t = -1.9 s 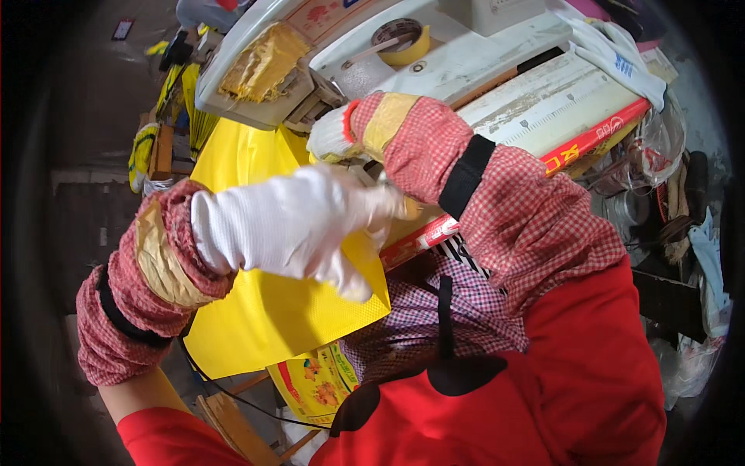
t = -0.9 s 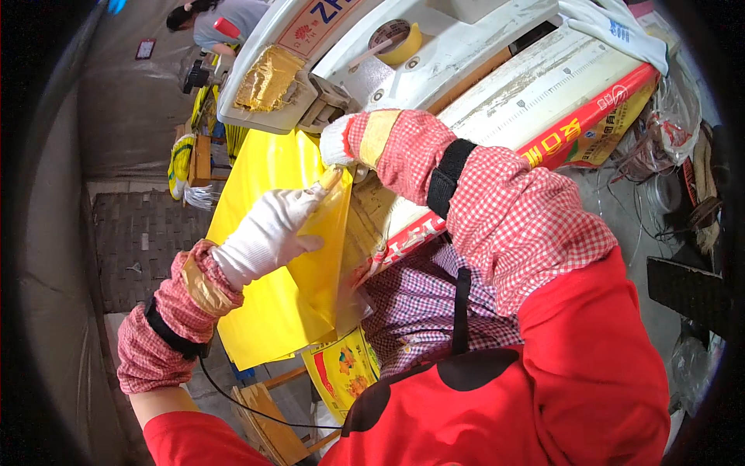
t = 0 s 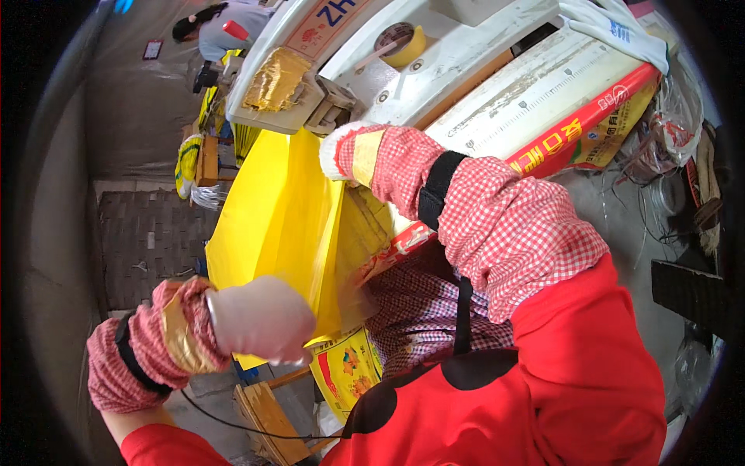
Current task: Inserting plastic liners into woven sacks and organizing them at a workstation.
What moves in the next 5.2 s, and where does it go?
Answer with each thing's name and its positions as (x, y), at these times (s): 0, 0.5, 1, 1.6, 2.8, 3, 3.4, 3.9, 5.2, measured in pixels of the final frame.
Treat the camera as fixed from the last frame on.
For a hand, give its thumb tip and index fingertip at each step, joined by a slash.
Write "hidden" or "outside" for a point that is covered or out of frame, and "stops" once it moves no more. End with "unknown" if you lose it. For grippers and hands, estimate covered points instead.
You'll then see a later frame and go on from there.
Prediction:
yellow woven sack with clear liner: (285, 227) (290, 243) (282, 265) (291, 265) (277, 216) (262, 232) (267, 233) (253, 199) (252, 183)
left hand: (307, 360)/(285, 342) (380, 413)/(385, 400) (394, 397)/(400, 386) (393, 417)/(395, 408) (399, 383)/(383, 369) (390, 384)/(378, 368) (389, 395)/(376, 378) (324, 333)/(315, 315) (284, 297)/(267, 286)
right hand: (346, 165)/(346, 166) (388, 323)/(392, 314) (358, 209)/(368, 175) (377, 211)/(380, 197) (396, 332)/(398, 326) (356, 264)/(352, 260) (375, 207)/(386, 194) (361, 234)/(362, 225) (365, 236)/(366, 217)

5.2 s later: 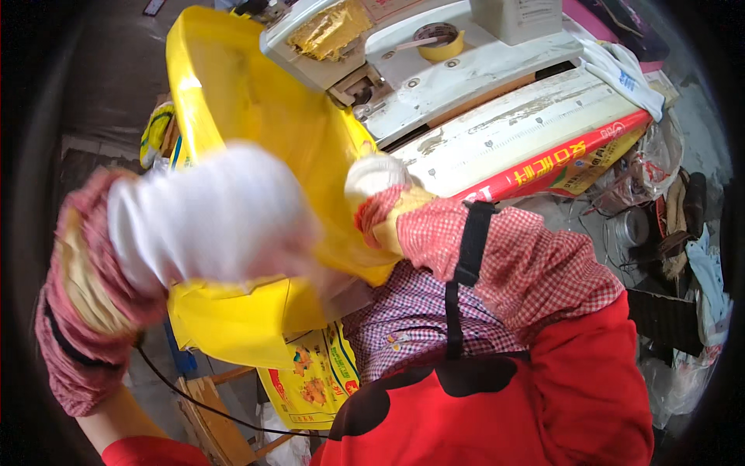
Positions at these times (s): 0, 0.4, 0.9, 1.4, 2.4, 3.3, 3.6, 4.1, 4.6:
yellow woven sack with clear liner: (268, 128) (242, 164) (289, 173) (287, 181) (254, 195) (226, 176) (207, 152) (183, 208) (203, 333)
left hand: (300, 259)/(280, 242) (442, 284)/(425, 274) (305, 230)/(305, 222) (318, 224)/(319, 201) (361, 161)/(347, 149) (365, 224)/(357, 205) (318, 143)/(316, 141) (171, 299)/(156, 289) (213, 332)/(218, 316)
right hand: (365, 218)/(366, 199) (375, 204)/(377, 180) (395, 253)/(390, 255) (391, 260)/(381, 259) (377, 266)/(367, 254) (381, 186)/(386, 197) (359, 174)/(358, 185) (310, 243)/(319, 238) (275, 324)/(234, 320)

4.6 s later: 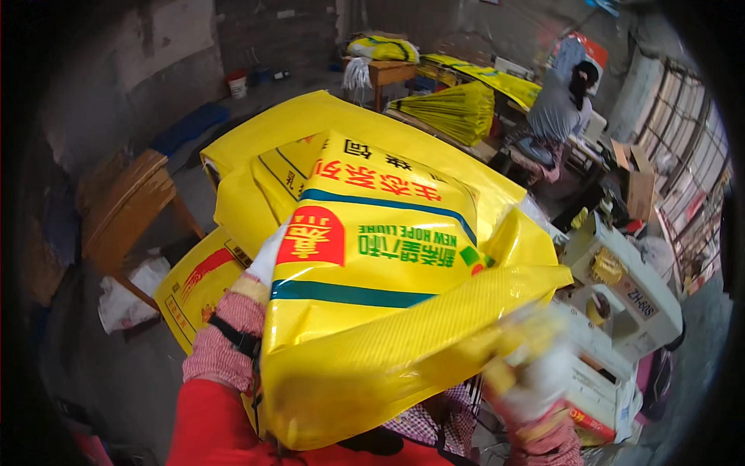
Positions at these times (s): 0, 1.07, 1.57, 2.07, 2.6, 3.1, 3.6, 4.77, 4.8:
yellow woven sack with clear liner: (378, 256) (349, 297) (254, 257) (248, 327) (231, 334) (260, 331) stops
yellow woven sack with clear liner: (314, 122) (314, 122) (314, 122) (314, 122) (314, 122) (314, 122) (396, 224) (381, 249) (380, 249)
left hand: (292, 221)/(310, 219) (272, 336)/(292, 336) (144, 270)/(150, 267) (243, 428)/(248, 428) (236, 431)/(238, 433) (249, 422)/(235, 411) (433, 293)/(425, 278) (504, 270)/(532, 258) (518, 253)/(540, 244)
right hand: (488, 353)/(498, 328) (567, 352)/(541, 339) (476, 270)/(460, 264) (394, 304)/(388, 305) (374, 317)/(369, 319) (345, 324)/(339, 325) (444, 331)/(432, 320) (478, 205)/(463, 195) (467, 206)/(455, 197)

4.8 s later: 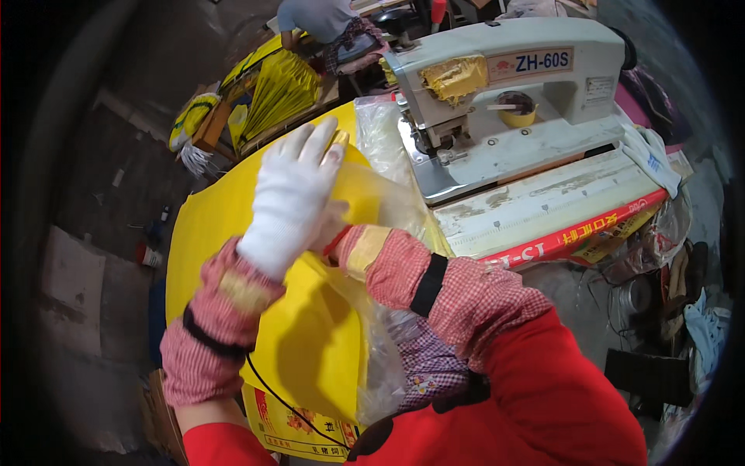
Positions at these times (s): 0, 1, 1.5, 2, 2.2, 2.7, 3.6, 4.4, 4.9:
yellow woven sack with clear liner: (291, 285) (284, 222) (325, 230) (326, 229) (321, 217) (402, 282) (413, 277) (371, 292) (327, 260)
left hand: (343, 191)/(348, 160) (279, 22)/(269, 23) (284, 28)/(272, 33) (296, 31)/(287, 32) (278, 19)/(274, 20) (381, 149)/(381, 142) (403, 157)/(410, 153) (480, 196)/(476, 185) (479, 236)/(481, 233)
right hand: (276, 207)/(276, 199) (361, 380)/(359, 378) (455, 207)/(481, 176) (428, 251)/(432, 245) (412, 247)/(413, 227) (496, 308)/(490, 304) (499, 327)/(501, 315) (437, 174)/(433, 179) (445, 191)/(436, 189)

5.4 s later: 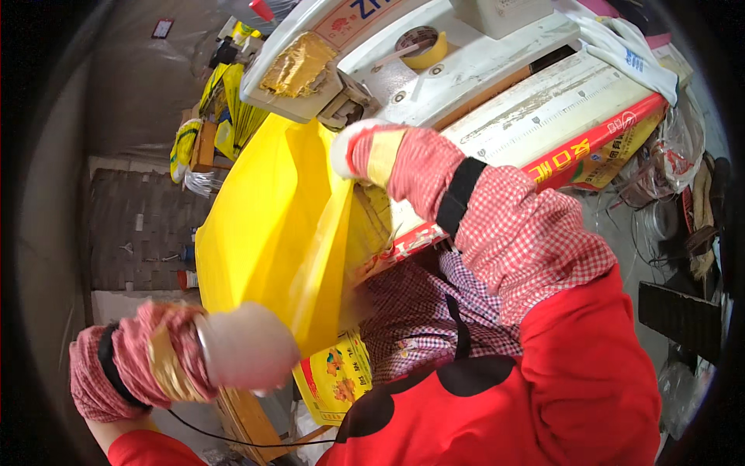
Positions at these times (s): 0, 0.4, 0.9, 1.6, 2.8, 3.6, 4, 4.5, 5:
yellow woven sack with clear liner: (279, 233) (294, 230) (288, 242) (281, 204) (260, 198) (256, 171) (249, 172) (236, 247) (287, 308)
left hand: (274, 380)/(267, 369) (381, 409)/(371, 397) (380, 402)/(377, 390) (334, 364)/(331, 356) (388, 336)/(385, 329) (356, 209)/(351, 207) (281, 222)/(281, 220) (225, 367)/(224, 354) (265, 384)/(269, 371)
right hand: (356, 180)/(355, 177) (391, 326)/(393, 321) (379, 186)/(383, 172) (361, 214)/(367, 211) (328, 214)/(329, 213) (367, 173)/(371, 168) (322, 197)/(316, 165) (254, 390)/(275, 383) (373, 212)/(358, 229)

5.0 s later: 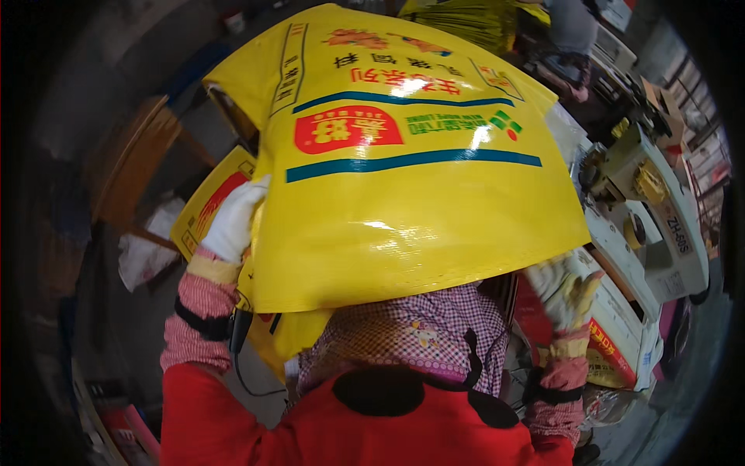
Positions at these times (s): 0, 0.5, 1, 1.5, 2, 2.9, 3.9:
yellow woven sack with clear liner: (402, 169) (214, 234) (245, 244) (396, 270) stops
yellow woven sack with clear liner: (244, 76) (244, 76) (244, 76) (244, 76) (244, 76) (425, 110) (440, 123)
left hand: (262, 180)/(279, 175) (153, 319)/(161, 308) (261, 372)/(263, 374) (265, 355)/(262, 355) (446, 197)/(447, 179) (465, 137)/(473, 144) (548, 151)/(552, 144)
right hand: (601, 267)/(552, 239) (389, 202)/(397, 197) (385, 227)/(382, 233) (388, 227)/(383, 232) (396, 284)/(388, 278) (429, 237)/(423, 228) (465, 115)/(461, 109)

